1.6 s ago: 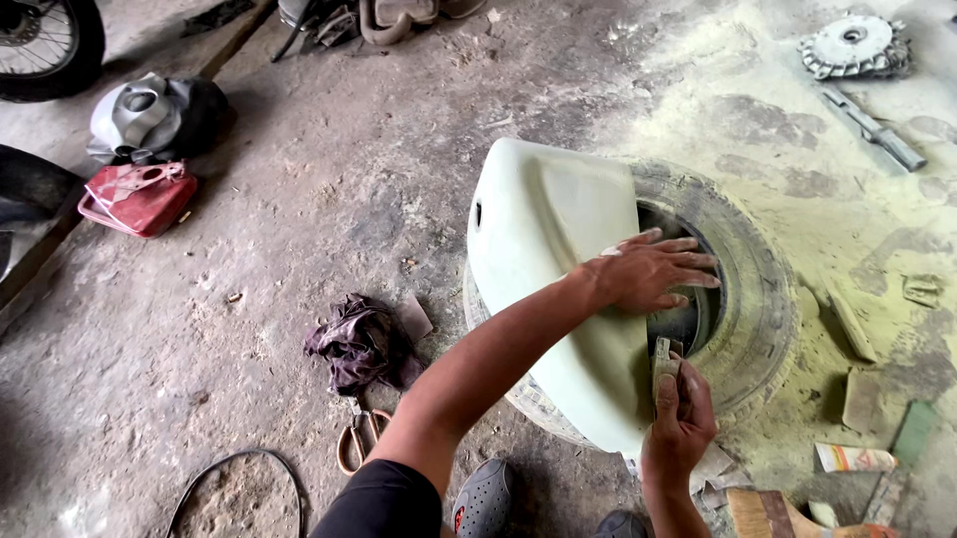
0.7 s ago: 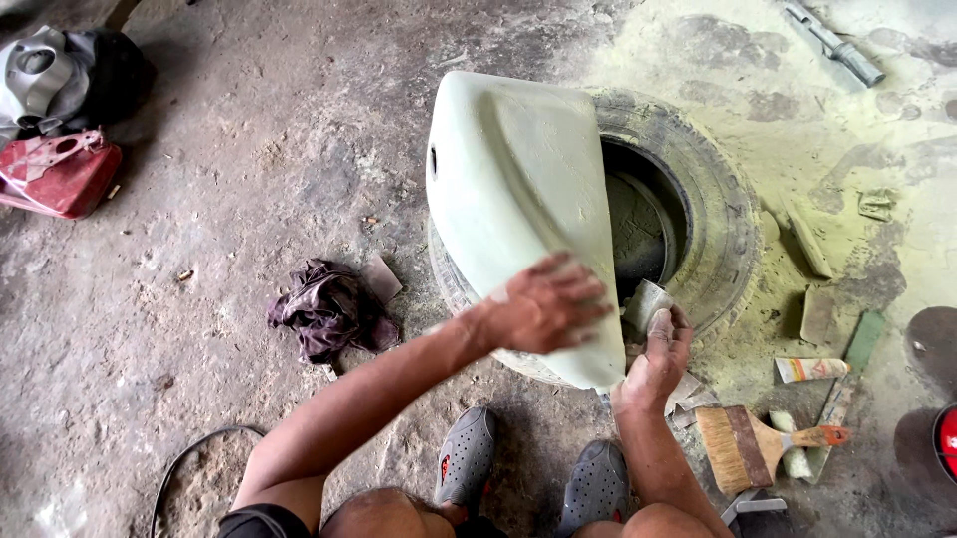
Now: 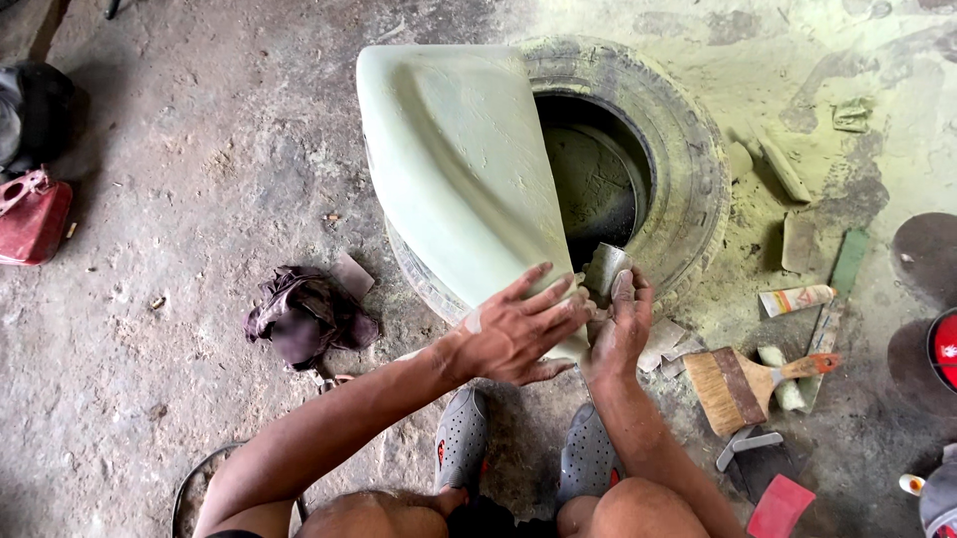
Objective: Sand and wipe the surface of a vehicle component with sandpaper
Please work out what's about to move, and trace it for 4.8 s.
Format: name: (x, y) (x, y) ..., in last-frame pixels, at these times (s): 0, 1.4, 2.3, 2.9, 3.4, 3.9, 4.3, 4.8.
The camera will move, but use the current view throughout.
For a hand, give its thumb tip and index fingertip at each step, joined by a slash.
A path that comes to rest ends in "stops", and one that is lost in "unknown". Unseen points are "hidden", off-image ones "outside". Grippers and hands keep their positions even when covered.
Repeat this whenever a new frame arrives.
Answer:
pale green motorcycle fuel tank: (467, 187) (464, 200) (454, 205) (441, 217) (444, 211) (448, 214) (445, 211) (432, 212)
sandpaper-wrapped sanding block: (607, 273) (598, 275) (586, 273) (411, 118) (405, 101) (404, 114) (406, 101) (398, 102)
left hand: (570, 368)/(571, 321) (533, 315)/(545, 271) (353, 100)/(389, 83) (341, 80)/(366, 62) (365, 74)/(373, 55) (355, 75)/(371, 59) (347, 77)/(367, 59) (330, 75)/(355, 54)
right hand: (630, 278)/(630, 270) (616, 280)/(616, 268) (589, 289)/(605, 262) (403, 120)/(400, 105) (402, 110)/(399, 93) (385, 111)/(386, 94) stops

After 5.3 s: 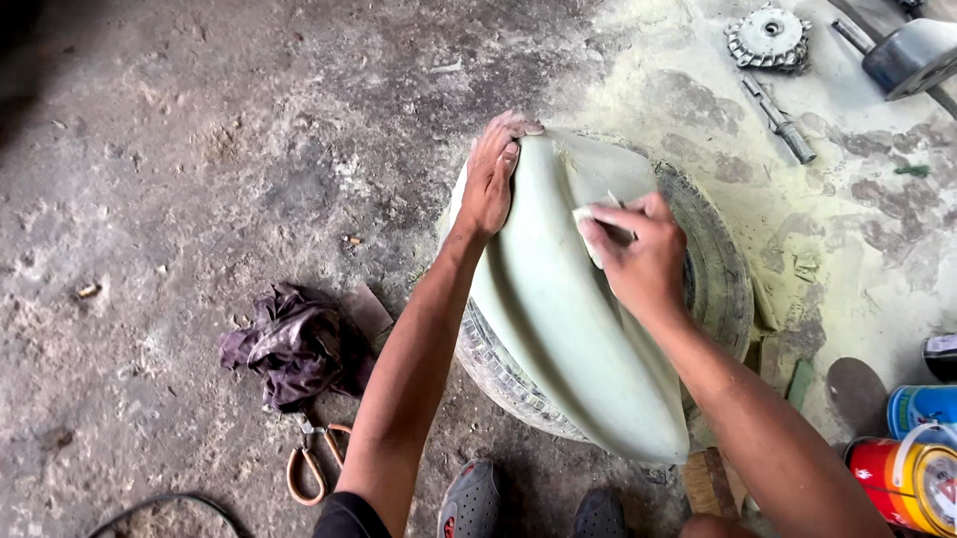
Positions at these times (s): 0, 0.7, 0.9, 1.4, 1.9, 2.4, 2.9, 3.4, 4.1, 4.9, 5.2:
pale green motorcycle fuel tank: (571, 291) (573, 287) (578, 297) (581, 294) (585, 297) (603, 304) (598, 303) (614, 310) (630, 300) (622, 297) (649, 299)
sandpaper-wrapped sanding block: (598, 230) (603, 227) (587, 178) (580, 170) (592, 193) (614, 244) (618, 244) (671, 306) (712, 319) (704, 321) (712, 312)
left hand: (516, 138)/(540, 124) (511, 141)/(531, 121) (513, 145)/(536, 129) (514, 144)/(538, 129) (517, 145)/(536, 127) (529, 151)/(546, 135) (533, 151)/(543, 130) (561, 161)/(575, 143) (593, 264)/(600, 246) (573, 195)/(580, 161) (600, 268)/(612, 228)
right hand: (580, 218)/(586, 203) (586, 229)/(593, 211) (573, 184)/(580, 171) (572, 179)/(576, 170) (580, 200)/(584, 191) (597, 240)/(599, 229) (597, 244)/(598, 231) (654, 320)/(654, 306) (695, 336)/(714, 308) (700, 347)/(715, 311) (715, 337)/(723, 307)

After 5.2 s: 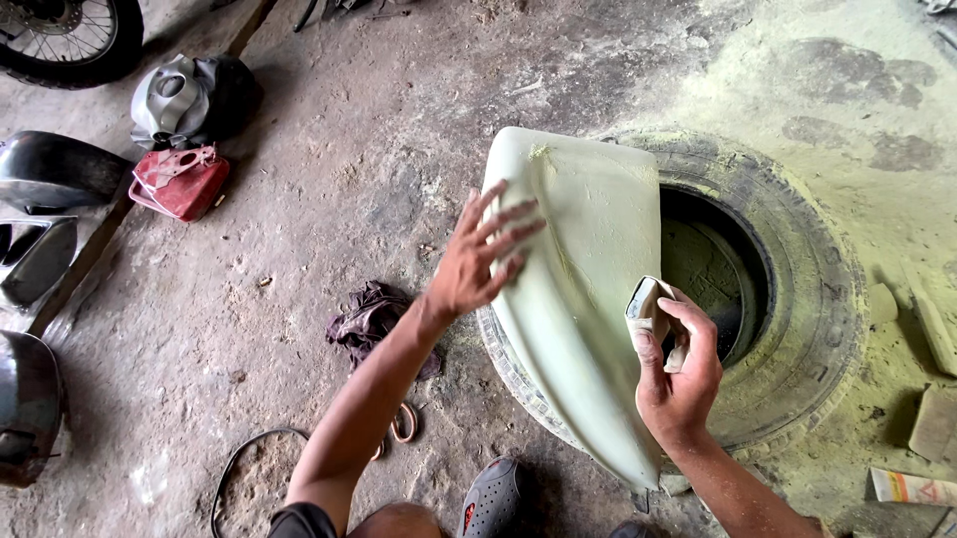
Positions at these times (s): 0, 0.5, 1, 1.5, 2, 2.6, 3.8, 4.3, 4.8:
pale green motorcycle fuel tank: (580, 291) (575, 295) (565, 294) (544, 293) (499, 312) (647, 363) (699, 352) (686, 342) (693, 338)
sandpaper-wrapped sanding block: (650, 308) (678, 308) (677, 315) (667, 506) (651, 504) (912, 380) (710, 490) (687, 467) (680, 461)
left hand: (517, 258)/(543, 221) (518, 217)/(537, 199) (578, 141)/(539, 151) (530, 135)/(517, 126) (484, 139)/(475, 143) (495, 271)/(479, 272) (539, 309)/(554, 310) (539, 317)/(555, 334) (542, 305)/(553, 325)
right hand: (648, 335)/(668, 304) (680, 325)/(695, 303) (677, 332)/(693, 314) (695, 482)/(670, 477) (683, 492)/(647, 478) (938, 369)/(930, 384) (689, 488)/(727, 452) (656, 466)/(677, 458) (657, 446)/(665, 444)

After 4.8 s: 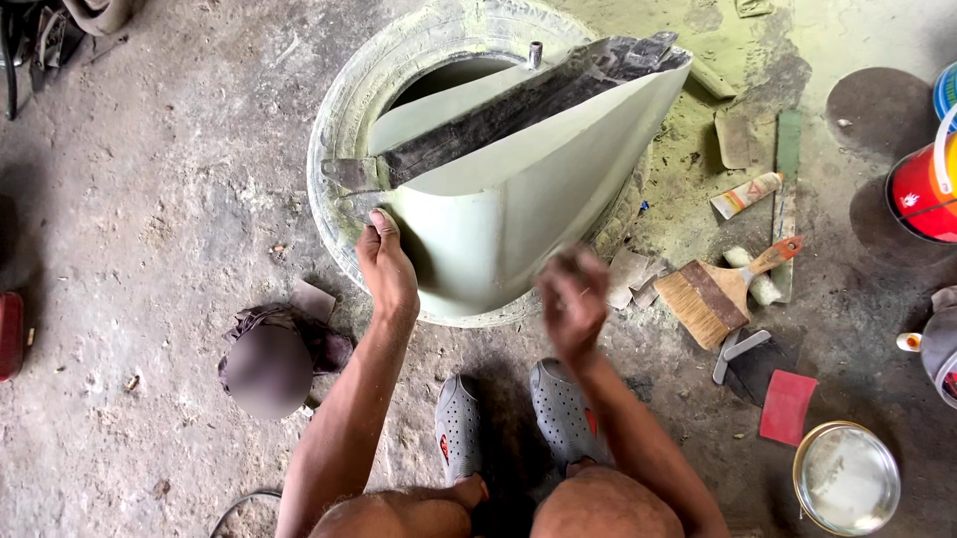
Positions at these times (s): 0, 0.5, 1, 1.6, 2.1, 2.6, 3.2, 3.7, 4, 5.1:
sandpaper-wrapped sanding block: (562, 272) (558, 281) (573, 268) (557, 289) (573, 277) (574, 266) (580, 268) (548, 299) (577, 262) (669, 266)
left hand: (378, 215)/(404, 230) (380, 222)/(405, 236) (380, 223)/(405, 240) (384, 221)/(410, 238) (384, 225)/(410, 240) (383, 226)/(410, 248) (377, 223)/(407, 242) (383, 227)/(402, 230) (387, 238)/(407, 255) (522, 327)/(558, 299)
right hand: (539, 273)/(544, 267) (535, 278)/(541, 276) (548, 264)/(557, 265) (540, 278)/(548, 266) (537, 278)/(544, 272) (537, 273)/(543, 273) (542, 262)/(553, 262) (532, 297)/(537, 289) (555, 252)/(562, 250) (645, 251)/(656, 244)

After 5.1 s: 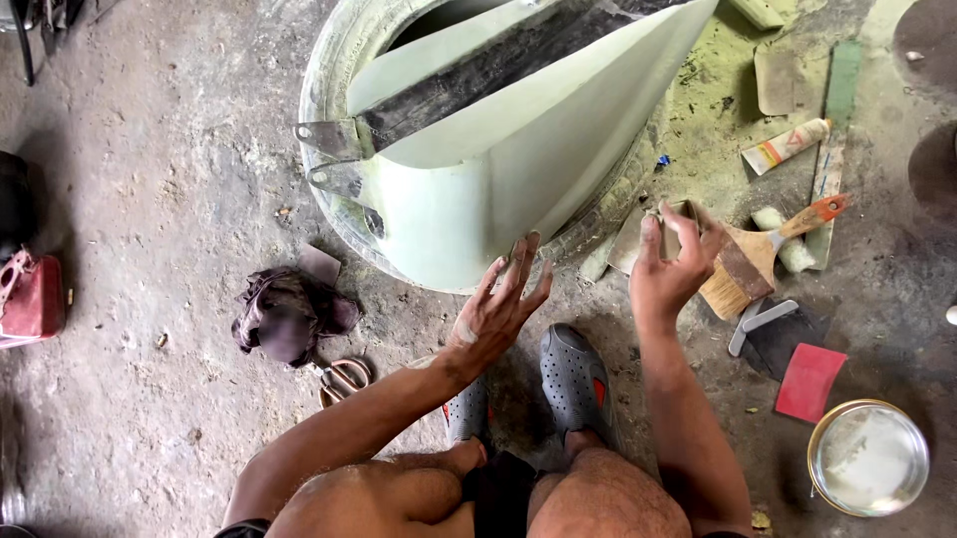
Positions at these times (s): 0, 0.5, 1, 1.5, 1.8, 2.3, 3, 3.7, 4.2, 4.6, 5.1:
pale green motorcycle fuel tank: (508, 131) (508, 131) (508, 131) (508, 131) (508, 131) (508, 131) (508, 131) (487, 143) (414, 161) (375, 168) (420, 164)
sandpaper-wrapped sanding block: (673, 232) (651, 246) (609, 243) (579, 252) (562, 255) (566, 257) (583, 257) (566, 257) (544, 243) (536, 228) (576, 216)
left hand: (512, 296)/(549, 267) (507, 299)/(537, 271) (480, 311)/(512, 287) (472, 315)/(517, 296) (477, 294)/(523, 276) (476, 257)/(511, 229) (493, 236)/(511, 183) (482, 258)/(458, 234) (480, 230)/(432, 168) (345, 283)/(346, 253) (260, 132)/(319, 168)
right hand: (647, 215)/(660, 207) (631, 237)/(650, 222) (584, 247)/(614, 225) (557, 258)/(584, 235) (540, 267)/(562, 244) (545, 268)/(574, 245) (558, 266)/(588, 241) (550, 265)/(575, 240) (528, 258)/(558, 225) (531, 239)/(556, 208) (580, 216)/(596, 198)

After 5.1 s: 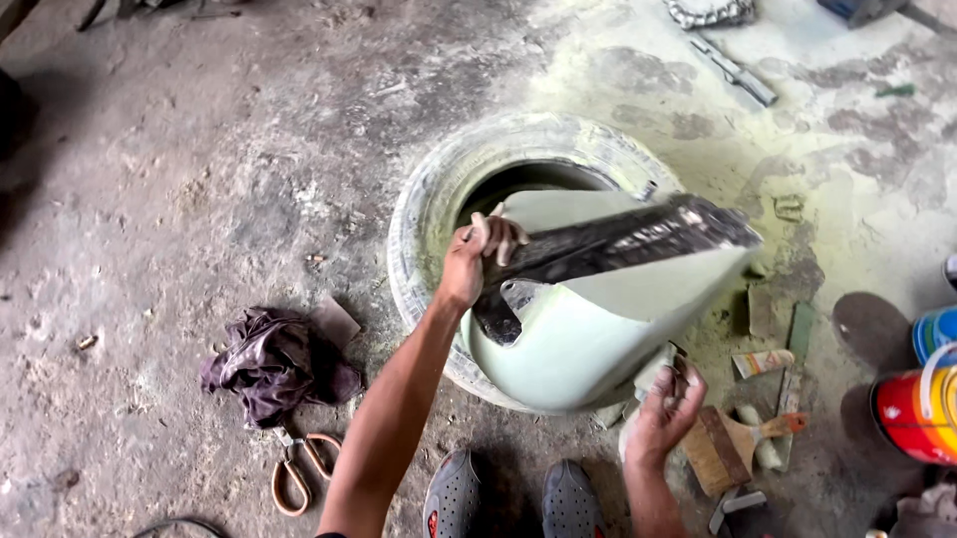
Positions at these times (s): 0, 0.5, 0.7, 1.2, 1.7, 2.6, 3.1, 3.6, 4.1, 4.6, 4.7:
pale green motorcycle fuel tank: (598, 291) (607, 303) (602, 299) (593, 291) (599, 285) (593, 263) (575, 262) (572, 260) (583, 259) (568, 254) (565, 250)
sandpaper-wrapped sanding block: (659, 371) (672, 372) (672, 363) (679, 327) (659, 338) (655, 275) (645, 308) (648, 318) (657, 275) (650, 307) (659, 282)
left hand: (473, 212)/(493, 256) (506, 312)/(517, 348) (506, 320)/(519, 351) (543, 287)/(537, 311) (556, 304)/(550, 321) (544, 301)/(540, 315) stops
right hand: (667, 372)/(680, 362) (668, 364)/(680, 355) (669, 355)/(679, 345) (673, 319)/(693, 310) (679, 336)/(677, 330) (628, 286)/(632, 272) (622, 321)/(629, 308) (627, 312)/(631, 299) (630, 286)/(640, 271) (637, 298)/(645, 283) (643, 282)/(649, 268)

